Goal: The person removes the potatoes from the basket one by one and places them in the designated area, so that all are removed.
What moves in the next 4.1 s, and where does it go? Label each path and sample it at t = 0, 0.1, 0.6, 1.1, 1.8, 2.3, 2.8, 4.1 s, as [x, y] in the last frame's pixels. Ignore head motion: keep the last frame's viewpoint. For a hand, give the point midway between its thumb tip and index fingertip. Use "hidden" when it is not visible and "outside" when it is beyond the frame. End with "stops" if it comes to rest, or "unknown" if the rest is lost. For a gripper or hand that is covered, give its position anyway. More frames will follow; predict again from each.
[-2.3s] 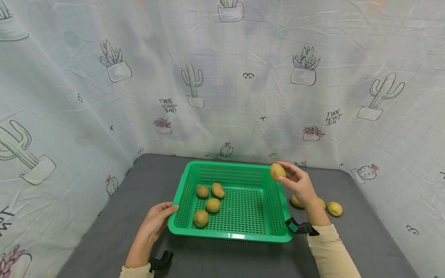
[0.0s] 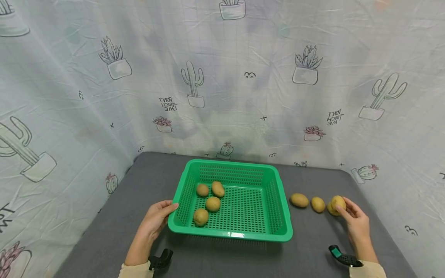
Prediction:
yellow potato: [339, 204] [339, 204] [343, 203] [350, 207] [352, 210] stops
right hand: [339, 201] [339, 202] [345, 202] [352, 206] [355, 209] [356, 209] [361, 211] [337, 200]

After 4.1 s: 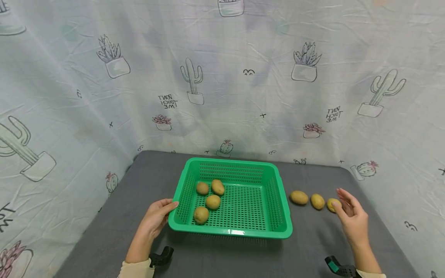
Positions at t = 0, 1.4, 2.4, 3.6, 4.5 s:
right hand: [337, 198] [258, 166] [227, 159] [216, 177] [214, 185]

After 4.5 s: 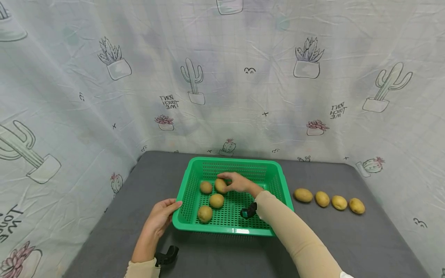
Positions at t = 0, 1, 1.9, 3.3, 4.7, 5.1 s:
elongated yellow potato: [221, 185] [221, 185] [222, 186] [223, 167] [261, 169] [284, 176]
right hand: [217, 184] [216, 186] [218, 186] [219, 166] [260, 168] [284, 177]

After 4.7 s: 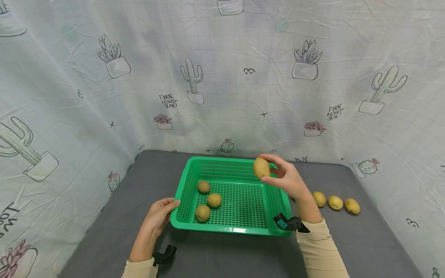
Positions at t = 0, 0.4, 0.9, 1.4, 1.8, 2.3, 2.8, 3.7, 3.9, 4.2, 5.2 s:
elongated yellow potato: [261, 168] [283, 176] [300, 189] [307, 203] [304, 210] [302, 214] stops
right hand: [260, 168] [283, 177] [301, 189] [308, 203] [305, 209] [301, 213] [302, 213] [308, 212] [309, 211] [314, 209] [309, 206]

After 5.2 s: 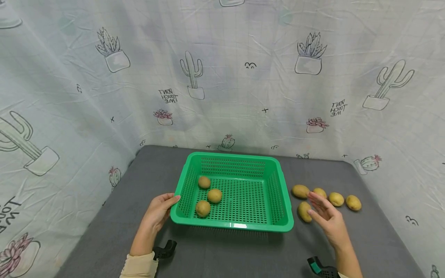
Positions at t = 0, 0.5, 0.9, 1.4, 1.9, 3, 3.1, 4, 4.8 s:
right hand: [310, 204] [295, 199] [271, 188] [241, 171] [224, 161] [210, 177] [210, 180] [210, 192] [210, 196]

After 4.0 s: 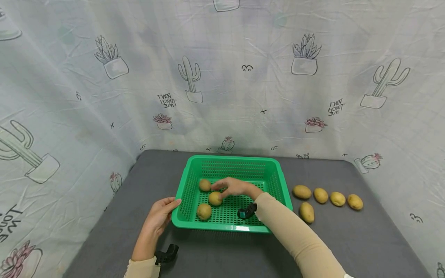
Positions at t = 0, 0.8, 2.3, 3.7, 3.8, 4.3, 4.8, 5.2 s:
round yellow potato: [216, 198] [216, 199] [219, 184] [231, 171] [233, 172] [256, 173] [284, 180] [301, 189]
right hand: [211, 194] [211, 199] [215, 185] [227, 172] [230, 173] [253, 174] [283, 181] [301, 191]

